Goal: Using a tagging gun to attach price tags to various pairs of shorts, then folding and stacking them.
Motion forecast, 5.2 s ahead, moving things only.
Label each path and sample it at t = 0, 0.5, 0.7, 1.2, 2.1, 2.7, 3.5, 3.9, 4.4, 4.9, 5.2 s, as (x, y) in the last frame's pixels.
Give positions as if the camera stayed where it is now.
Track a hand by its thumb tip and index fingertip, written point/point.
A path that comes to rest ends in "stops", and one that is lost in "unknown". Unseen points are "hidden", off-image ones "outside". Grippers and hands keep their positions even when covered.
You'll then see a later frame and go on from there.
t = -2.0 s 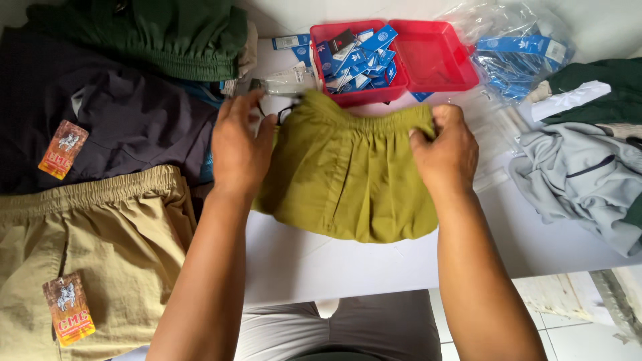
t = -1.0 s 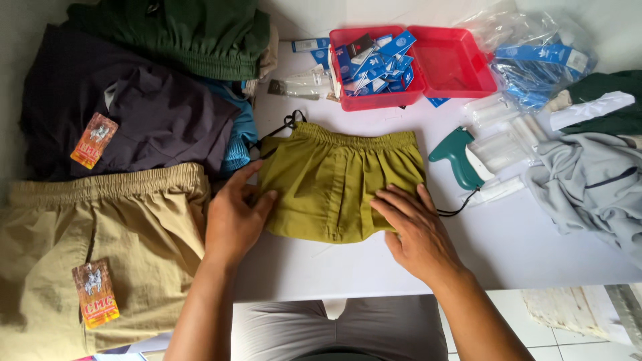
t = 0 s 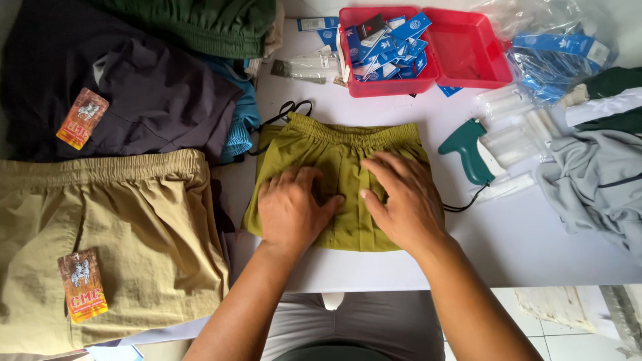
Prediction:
black price tag: hidden hidden hidden hidden hidden hidden hidden (402, 115) (412, 101) (350, 197) (349, 198)
left hand: (341, 205)/(319, 178) (332, 190)/(323, 187) (321, 181)/(319, 181) (328, 186)/(321, 185) (327, 187)/(320, 175) (331, 181)/(327, 183) (334, 183)/(327, 187) (331, 181)/(326, 185) (319, 179)/(325, 177) (315, 183)/(328, 177) (323, 188)/(327, 178)
right hand: (362, 193)/(363, 163) (345, 184)/(344, 171) (342, 190)/(341, 171) (334, 201)/(331, 174) (338, 194)/(330, 173) (353, 175)/(347, 159) (402, 125)/(406, 101) (409, 130)/(414, 125) (415, 110)/(417, 101) (354, 193)/(349, 190) (348, 193)/(347, 189)

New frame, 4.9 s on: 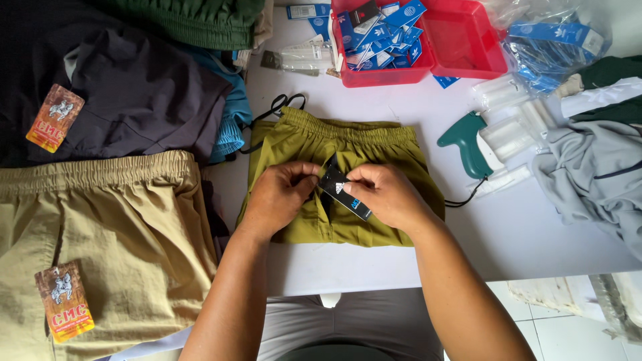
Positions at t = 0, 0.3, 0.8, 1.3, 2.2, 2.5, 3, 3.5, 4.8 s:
black price tag: (346, 195) (346, 196) (350, 195) (349, 193) (327, 170) (328, 173) hidden hidden hidden
teal tagging gun: (467, 141) (467, 141) (465, 136) (458, 134) (348, 202) (350, 202) (348, 202) stops
left hand: (309, 182)/(323, 175) (319, 187)/(322, 176) (322, 186)/(320, 175) (320, 184)/(319, 173) (321, 182)/(321, 169) (319, 182)/(319, 168) (318, 184)/(320, 167) (316, 190)/(326, 171) (315, 179)/(304, 155)
right hand: (350, 190)/(344, 187) (344, 191)/(343, 186) (449, 158)/(472, 137) (452, 157)/(480, 122) (356, 201)/(335, 171) (358, 205)/(335, 174) (357, 203)/(343, 175) (357, 203)/(347, 185) (360, 195)/(346, 182)

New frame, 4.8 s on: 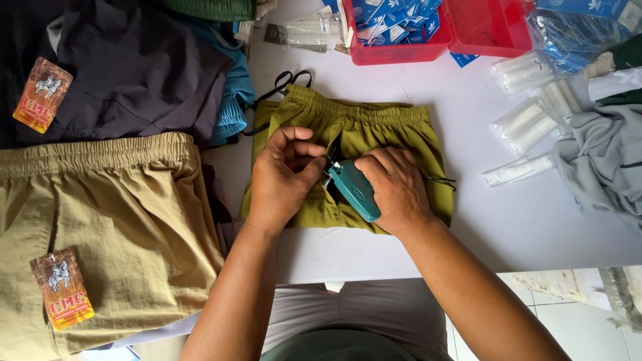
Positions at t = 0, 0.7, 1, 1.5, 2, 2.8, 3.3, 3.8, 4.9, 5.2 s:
teal tagging gun: (354, 190) (352, 189) (354, 188) (353, 188) (354, 185) (358, 186) (366, 188) (375, 187) (377, 192) (377, 193)
left hand: (321, 162)/(311, 137) (321, 162)/(315, 122) (321, 162)/(313, 121) (320, 168)/(326, 123) (321, 163)/(308, 136) (322, 165)/(329, 153) (326, 162)/(336, 156) (332, 162)/(332, 144) (344, 177)/(345, 162) (343, 179)/(345, 161)
right hand: (369, 180)/(354, 167) (369, 184)/(355, 169) (367, 182)/(355, 169) (369, 181)/(356, 169) (365, 175)/(357, 164) (358, 173)/(359, 162) (359, 169)/(363, 167) (354, 175)/(360, 171) (352, 181)/(360, 176) (350, 183)/(361, 175)

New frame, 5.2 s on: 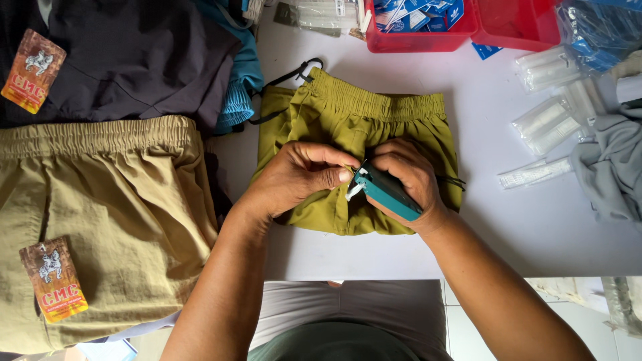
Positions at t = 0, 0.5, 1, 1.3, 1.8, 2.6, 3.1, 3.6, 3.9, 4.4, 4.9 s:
left hand: (354, 176)/(356, 157) (344, 161)/(328, 106) (350, 166)/(326, 97) (350, 169)/(323, 91) (352, 176)/(336, 103) (345, 172)/(330, 95) (348, 177)/(336, 99) (350, 185)/(342, 109) (350, 186)/(345, 113) (345, 190)/(334, 101) (326, 171)/(329, 109)
right hand: (361, 180)/(372, 172) (364, 167)/(373, 165) (362, 174)/(371, 169) (363, 176)/(372, 171) (369, 181)/(373, 176) (366, 177)/(368, 173) (370, 177)/(373, 174) (370, 172)/(377, 181) (369, 173)/(382, 183) (369, 169)/(372, 168) (387, 179)/(387, 164)

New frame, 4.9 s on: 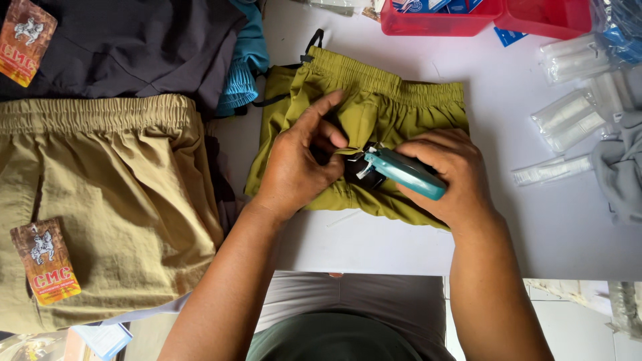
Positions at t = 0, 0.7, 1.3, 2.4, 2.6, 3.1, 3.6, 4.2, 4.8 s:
black price tag: (365, 172) (395, 163) (395, 163) (395, 163) (395, 163) (392, 164) (390, 165) (341, 192) (349, 188)
teal tagging gun: (406, 173) (508, 110) (517, 127) stops
left hand: (334, 160)/(341, 93) (342, 151)/(347, 112) (341, 172)/(328, 116) (365, 158)/(349, 102) (368, 169)/(342, 110) (362, 135)/(364, 91) (353, 137)/(364, 97) (337, 169)/(365, 112) (352, 157)/(366, 117)
right hand: (399, 171)/(400, 155) (503, 129)/(524, 105) (466, 132)/(478, 113) (371, 170)/(410, 122) (371, 173)/(407, 122) (366, 150)/(372, 105) (374, 181)/(380, 143) (349, 195)/(352, 171) (362, 172)/(382, 129)

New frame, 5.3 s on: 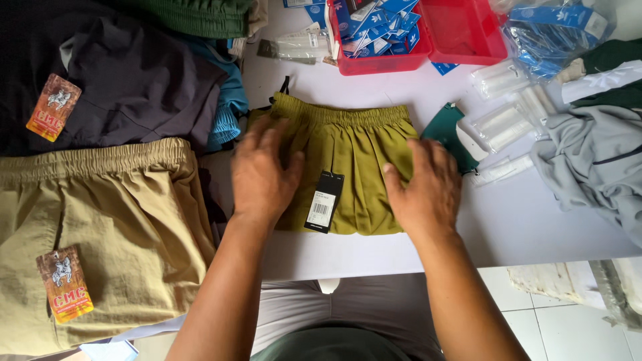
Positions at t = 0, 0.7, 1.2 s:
olive green shorts: (343, 168) (339, 175) (306, 200)
black price tag: (324, 202) (326, 212) (287, 264)
left hand: (300, 160)/(287, 126) (300, 153)/(290, 141) (211, 179)/(209, 143)
right hand: (385, 167)/(407, 141) (381, 167)/(386, 156) (375, 184)/(380, 139)

